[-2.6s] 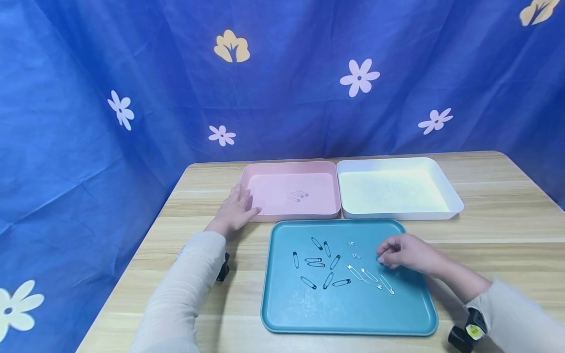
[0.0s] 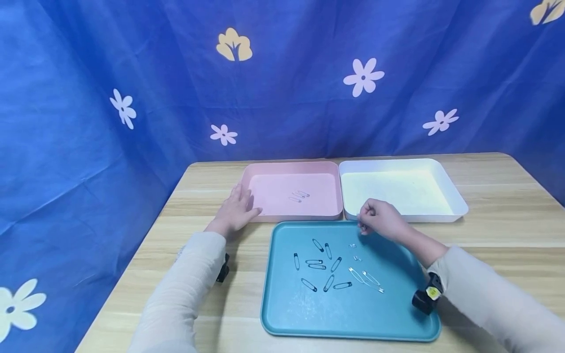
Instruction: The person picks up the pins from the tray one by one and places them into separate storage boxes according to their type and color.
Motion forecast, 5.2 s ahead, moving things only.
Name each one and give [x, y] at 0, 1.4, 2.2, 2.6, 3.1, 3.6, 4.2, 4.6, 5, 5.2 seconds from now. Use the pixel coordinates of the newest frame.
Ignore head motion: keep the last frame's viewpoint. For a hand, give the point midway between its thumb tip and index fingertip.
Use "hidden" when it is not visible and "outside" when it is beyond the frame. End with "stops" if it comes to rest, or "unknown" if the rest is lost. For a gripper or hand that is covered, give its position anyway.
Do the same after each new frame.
silver safety pin: [358, 225] [323, 188] [307, 193] stops
right hand: [347, 217] [307, 185] [296, 190] [295, 189] [295, 188] [296, 186] [303, 193] [309, 202] [319, 214] [327, 222]

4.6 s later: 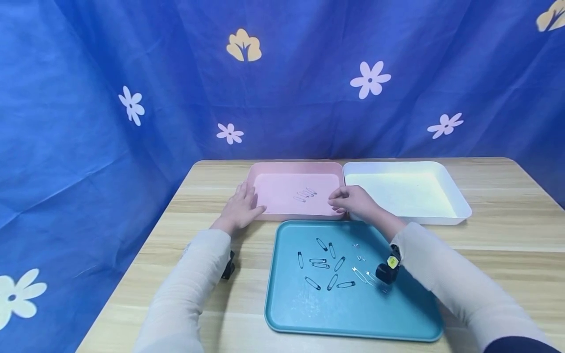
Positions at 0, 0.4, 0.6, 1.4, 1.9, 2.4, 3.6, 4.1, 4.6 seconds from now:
silver safety pin: [373, 277] [373, 277] [373, 277] [373, 277] [373, 277] [373, 277] [366, 257] [354, 229] [336, 209]
right hand: [315, 202] [324, 214] [332, 222] [357, 256] [361, 271] [362, 277] [354, 253] [342, 230] [324, 212]

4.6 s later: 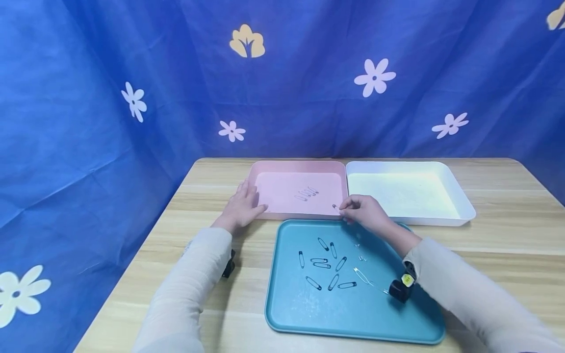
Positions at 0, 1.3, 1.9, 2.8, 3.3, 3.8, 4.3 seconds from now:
silver safety pin: [338, 208] [313, 197] stops
right hand: [326, 211] [302, 198] [299, 198] [309, 197] [323, 206] [342, 227] [353, 257]

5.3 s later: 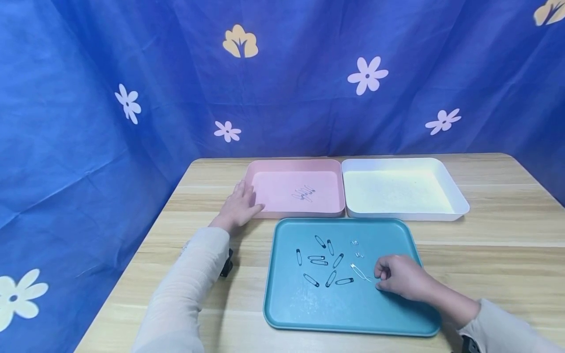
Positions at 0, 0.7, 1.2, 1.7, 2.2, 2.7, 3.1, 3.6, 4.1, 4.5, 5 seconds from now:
silver safety pin: [374, 282] [376, 277] [363, 255] [348, 225] [331, 201] [318, 192] [315, 190] stops
right hand: [364, 284] [367, 280] [352, 256] [335, 227] [317, 203] [305, 194] stops

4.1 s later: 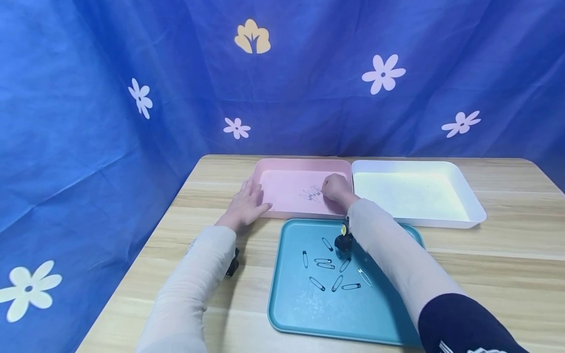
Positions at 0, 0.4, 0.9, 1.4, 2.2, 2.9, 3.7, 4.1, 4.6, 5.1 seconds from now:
silver safety pin: [365, 277] [365, 277] [365, 277] [365, 277] [365, 277] [365, 277] [365, 274] [364, 276] [364, 273] [353, 241]
right hand: [313, 191] [312, 192] [312, 191] [324, 193] [340, 222] [349, 263] [355, 278] [356, 279] [356, 274] [344, 243]

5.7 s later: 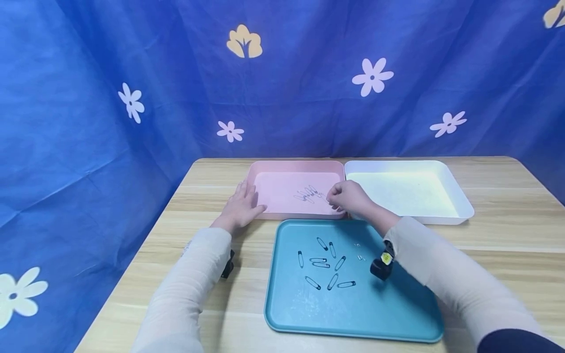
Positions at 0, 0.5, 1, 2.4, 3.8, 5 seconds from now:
silver safety pin: [326, 199] [313, 193] stops
right hand: [314, 200] [306, 196] [303, 198] [313, 198] [349, 244] [354, 251]

